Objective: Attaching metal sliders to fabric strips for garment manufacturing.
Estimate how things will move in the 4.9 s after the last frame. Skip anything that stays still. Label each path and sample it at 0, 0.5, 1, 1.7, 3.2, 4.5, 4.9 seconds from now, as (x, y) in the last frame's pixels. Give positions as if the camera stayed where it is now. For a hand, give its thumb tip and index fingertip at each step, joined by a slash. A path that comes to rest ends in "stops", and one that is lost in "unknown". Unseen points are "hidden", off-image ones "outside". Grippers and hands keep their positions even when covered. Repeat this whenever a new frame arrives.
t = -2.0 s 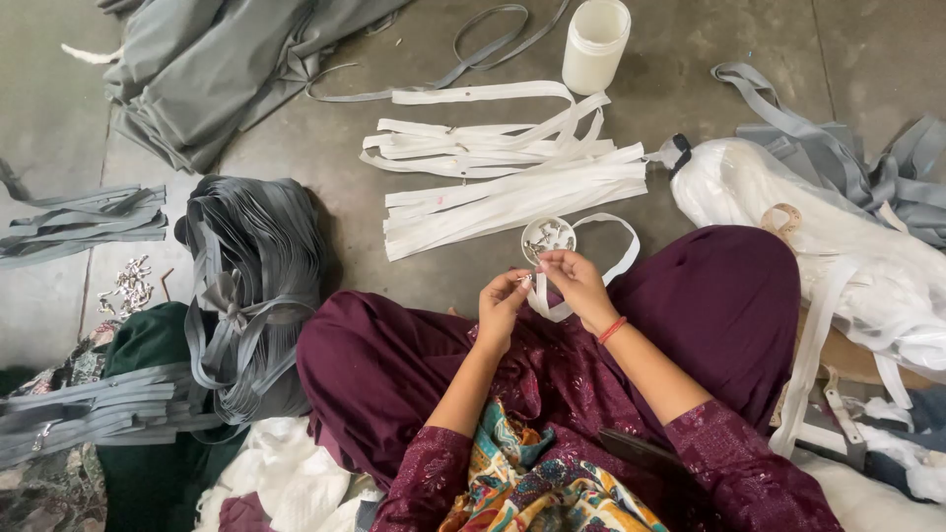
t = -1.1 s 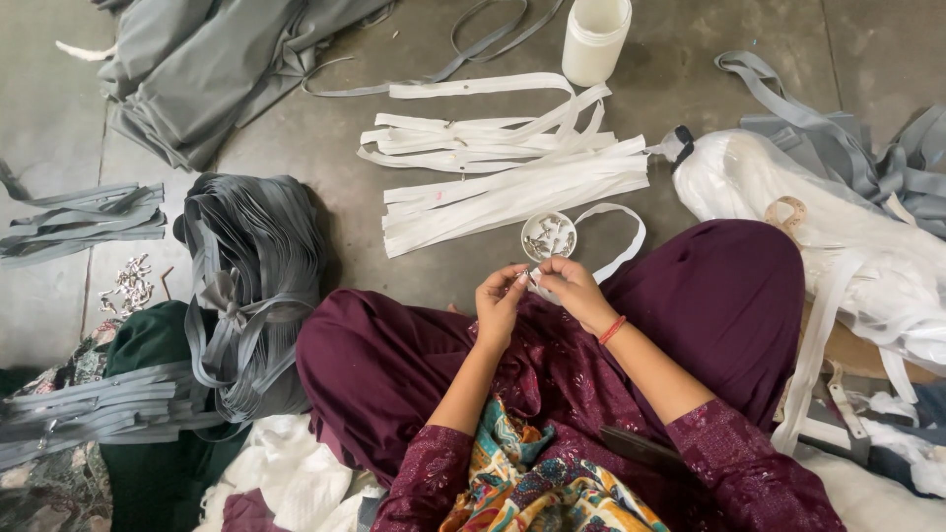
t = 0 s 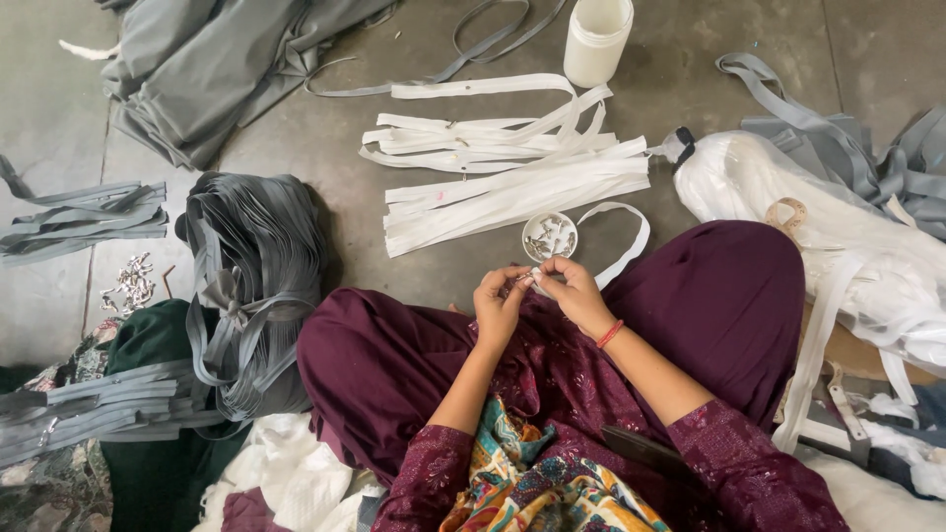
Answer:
white zipper strip: (643, 239) (642, 237) (633, 240) (632, 243) (588, 241) (508, 108) (508, 108)
white zipper strip: hidden hidden hidden hidden hidden (548, 193) (542, 217)
left hand: (528, 279)/(525, 270) (530, 281)/(526, 274) (527, 281)/(524, 261) (525, 282)/(526, 279) (437, 257)/(444, 272) (454, 252)/(464, 244) (493, 251)/(508, 246)
right hand: (536, 276)/(536, 277) (535, 276)/(533, 280) (535, 276)/(542, 271) (529, 283)/(540, 298) (545, 279)/(551, 292) (542, 201)/(541, 205) (525, 233)/(520, 231)

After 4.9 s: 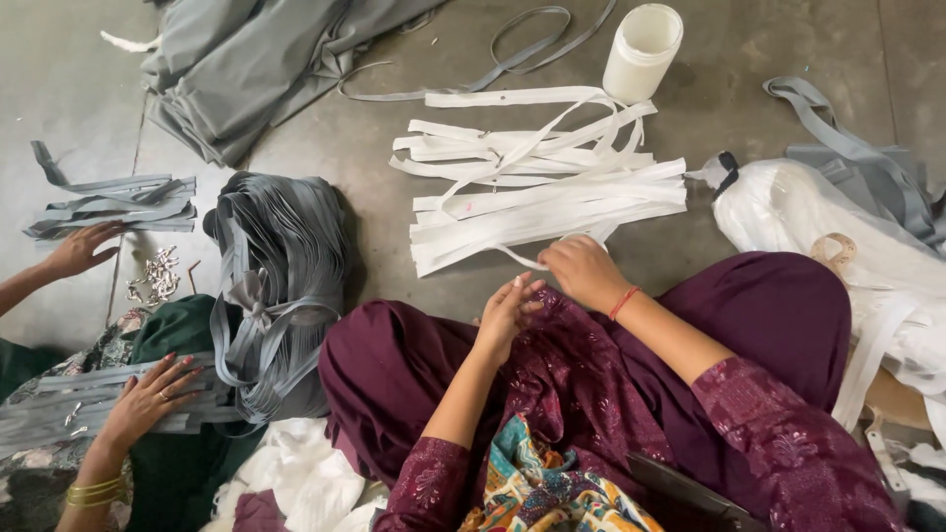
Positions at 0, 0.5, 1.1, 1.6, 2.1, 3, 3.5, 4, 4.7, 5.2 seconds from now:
white zipper strip: (569, 251) (561, 295) (585, 290) (603, 308) (639, 302) (629, 298) (625, 306) (642, 291) (647, 280) (650, 276)
left hand: (517, 280)/(531, 276) (480, 276)/(484, 265) (482, 281)/(479, 281) (489, 279)/(507, 272) (561, 317)/(561, 314) (536, 295)/(542, 300) (516, 285)/(520, 280) (544, 301)/(545, 304) (553, 315)/(546, 313) (542, 304)/(532, 305)
right hand: (551, 266)/(545, 263) (570, 296)/(570, 290) (648, 277)/(665, 271) (656, 273)/(656, 271) (557, 305)/(553, 296) (551, 314)/(551, 309) (546, 308)/(551, 318) (577, 285)/(578, 273) (580, 284)/(590, 285) (582, 281)/(588, 275)

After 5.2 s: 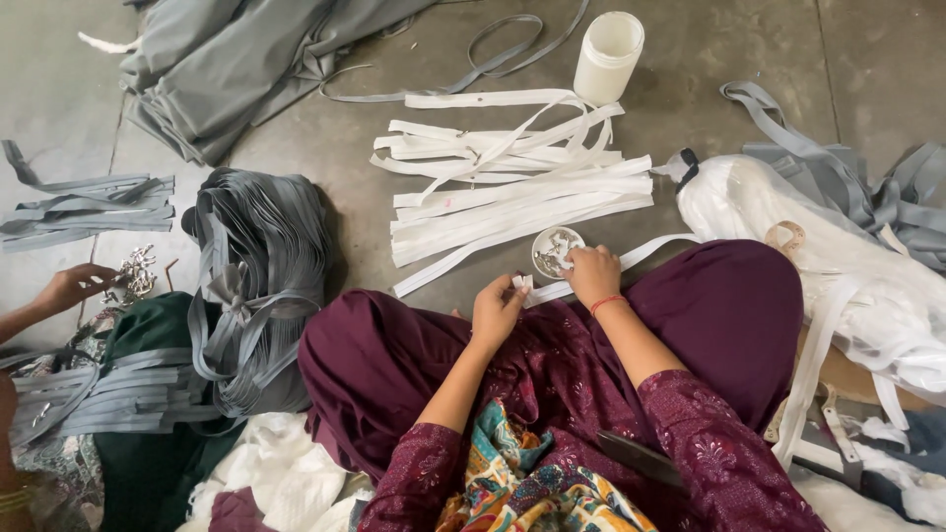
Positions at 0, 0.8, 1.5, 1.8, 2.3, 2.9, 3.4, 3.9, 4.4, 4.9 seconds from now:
small metal zipper slider: hidden hidden (558, 256) (543, 281) (544, 292) (544, 296) (566, 257) (542, 291) stops
left hand: (525, 290)/(516, 291) (530, 292)/(521, 291) (531, 290)/(526, 285) (535, 295)/(532, 284) (539, 302)/(539, 299) (542, 309)/(543, 305) (539, 303)/(538, 299) (542, 305)/(541, 297) (541, 304)/(539, 300) (534, 297)/(533, 299)
right hand: (564, 269)/(569, 263) (570, 265)/(574, 267) (564, 262)/(557, 256) (555, 281)/(549, 270) (548, 294)/(545, 290) (548, 297)/(537, 291) (569, 263)/(565, 250) (544, 286)/(540, 277) stops

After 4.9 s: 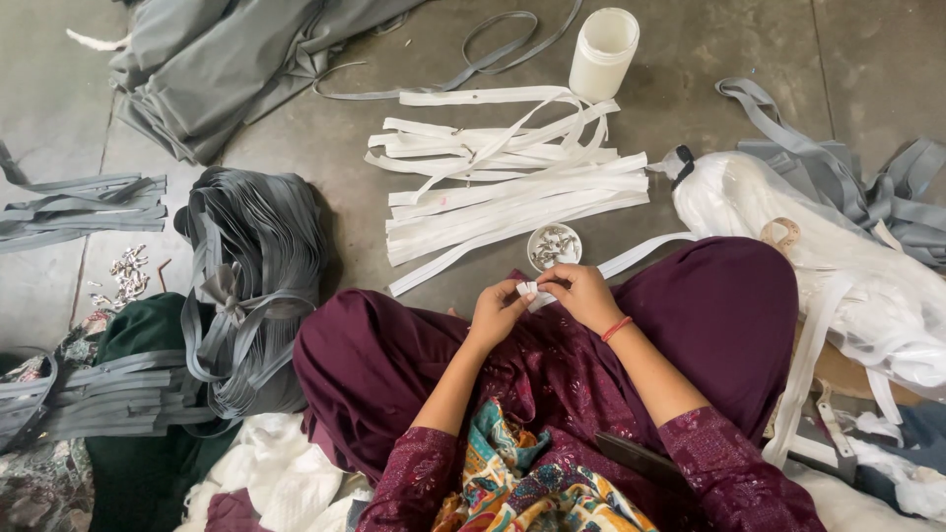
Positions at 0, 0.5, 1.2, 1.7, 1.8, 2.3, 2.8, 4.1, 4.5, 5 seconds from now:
left hand: (532, 296)/(530, 298) (538, 299)/(536, 294) (536, 298)/(530, 295) (532, 291)/(533, 289) (534, 292)/(533, 290) (532, 292)/(529, 293) (531, 290)/(530, 284) stops

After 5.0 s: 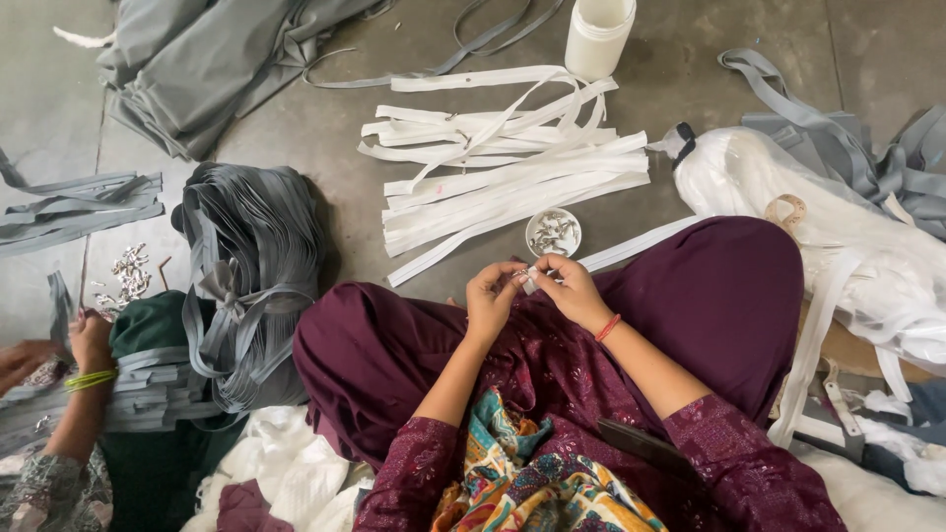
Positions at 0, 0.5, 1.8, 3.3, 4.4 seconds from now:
white zipper strip: (616, 253) (616, 253) (618, 251) (615, 257) (518, 99)
left hand: (524, 276)/(522, 268) (522, 275)/(521, 267) (524, 278)/(519, 271) (518, 279)/(517, 281) (383, 175)/(353, 172)
right hand: (532, 275)/(532, 277) (530, 274)/(532, 276) (531, 275)/(532, 272) (527, 276)/(522, 289) (520, 171)/(514, 149)

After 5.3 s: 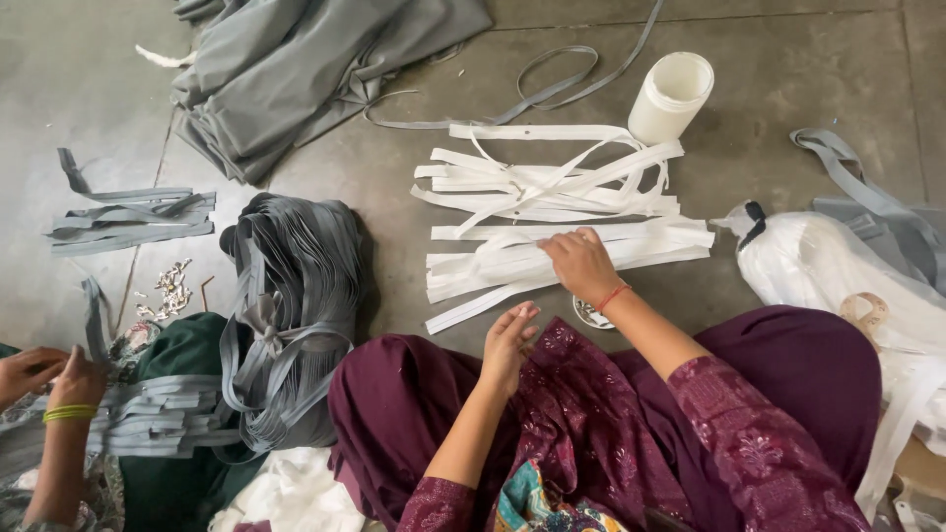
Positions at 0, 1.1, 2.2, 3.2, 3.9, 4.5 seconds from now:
white zipper strip: (559, 238) (608, 330) (671, 342) (665, 373) (652, 360) (604, 395)
left hand: (521, 310)/(528, 305) (506, 315)/(511, 310) (580, 354)/(576, 346) (583, 337)/(585, 339) (523, 308)/(525, 302) (554, 334)/(547, 329)
right hand: (556, 254)/(544, 246) (663, 338)/(663, 338) (594, 325)/(593, 313) (586, 354)/(589, 353) (582, 347)/(581, 349) (597, 331)/(601, 314)

